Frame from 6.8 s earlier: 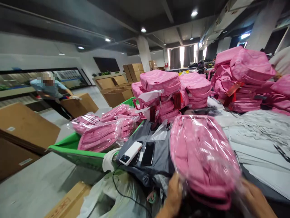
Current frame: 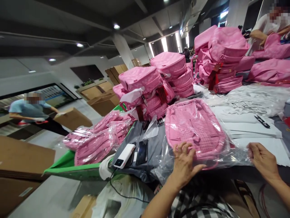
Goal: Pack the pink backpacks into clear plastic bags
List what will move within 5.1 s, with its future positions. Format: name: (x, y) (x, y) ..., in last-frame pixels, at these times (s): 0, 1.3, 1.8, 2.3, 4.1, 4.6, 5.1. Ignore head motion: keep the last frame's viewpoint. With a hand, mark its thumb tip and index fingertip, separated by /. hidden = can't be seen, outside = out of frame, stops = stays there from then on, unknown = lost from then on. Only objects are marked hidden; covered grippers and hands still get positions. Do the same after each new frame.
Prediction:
left hand: (202, 164)/(193, 152) (195, 150)/(194, 154) (195, 149)/(194, 154) (195, 149)/(194, 153) (180, 150)/(179, 152) stops

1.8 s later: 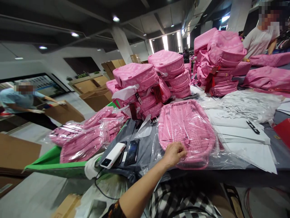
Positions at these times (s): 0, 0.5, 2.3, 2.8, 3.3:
left hand: (185, 151)/(184, 156) (186, 151)/(184, 155) (170, 151)/(169, 154) stops

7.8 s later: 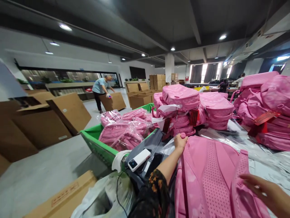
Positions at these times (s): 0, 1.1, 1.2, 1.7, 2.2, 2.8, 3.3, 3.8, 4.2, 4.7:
pink backpack: (213, 180) (220, 185) (219, 186) (221, 190) (221, 189) (216, 178) (218, 181) (212, 173) (214, 181) (216, 199)
left hand: (189, 138)/(187, 138) (191, 133)/(188, 141) (189, 132)/(187, 140) (200, 137)/(198, 141) (207, 142)/(202, 137) (242, 167)/(242, 169) (244, 162)/(248, 164) (218, 163)/(210, 159) (208, 150)/(208, 143) (202, 153)/(202, 155)

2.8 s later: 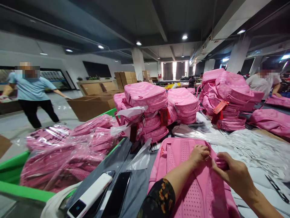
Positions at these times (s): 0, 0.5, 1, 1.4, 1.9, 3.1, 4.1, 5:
pink backpack: (190, 179) (192, 183) (188, 173) (189, 181) (192, 199) (184, 175) (188, 178) (188, 199)
left hand: (210, 158)/(210, 160) (211, 156)/(213, 156) (188, 166)/(181, 162) (180, 151)/(179, 143) (176, 154)/(177, 156) (191, 157)/(188, 148) (196, 208)/(195, 206) (178, 189)/(175, 170)
right hand: (214, 161)/(217, 161) (225, 136)/(230, 143) (191, 146)/(193, 138) (196, 154)/(197, 146) (194, 157)/(193, 155) (191, 141)/(192, 139) (191, 169)/(186, 162) (184, 198)/(184, 200)

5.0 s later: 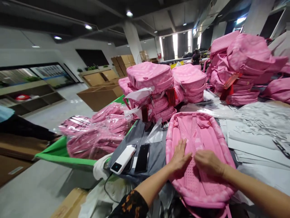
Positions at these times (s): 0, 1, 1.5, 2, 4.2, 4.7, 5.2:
pink backpack: (198, 159) (200, 151) (194, 139) (192, 133) (198, 171) stops
clear plastic bag: hidden hidden (197, 108) (200, 112) (200, 149) (194, 142) (219, 150)
left hand: (190, 153)/(186, 140) (194, 143)/(193, 141) (206, 144)/(206, 133) (206, 144)/(205, 133) (183, 182)/(190, 184) (167, 158)/(174, 159) (190, 175)/(186, 170)
right hand: (196, 157)/(195, 159) (191, 165)/(186, 160) (208, 112)/(206, 112) (204, 112)/(207, 112) (206, 158)/(204, 159) (215, 140)/(212, 134) (222, 188)/(218, 171)

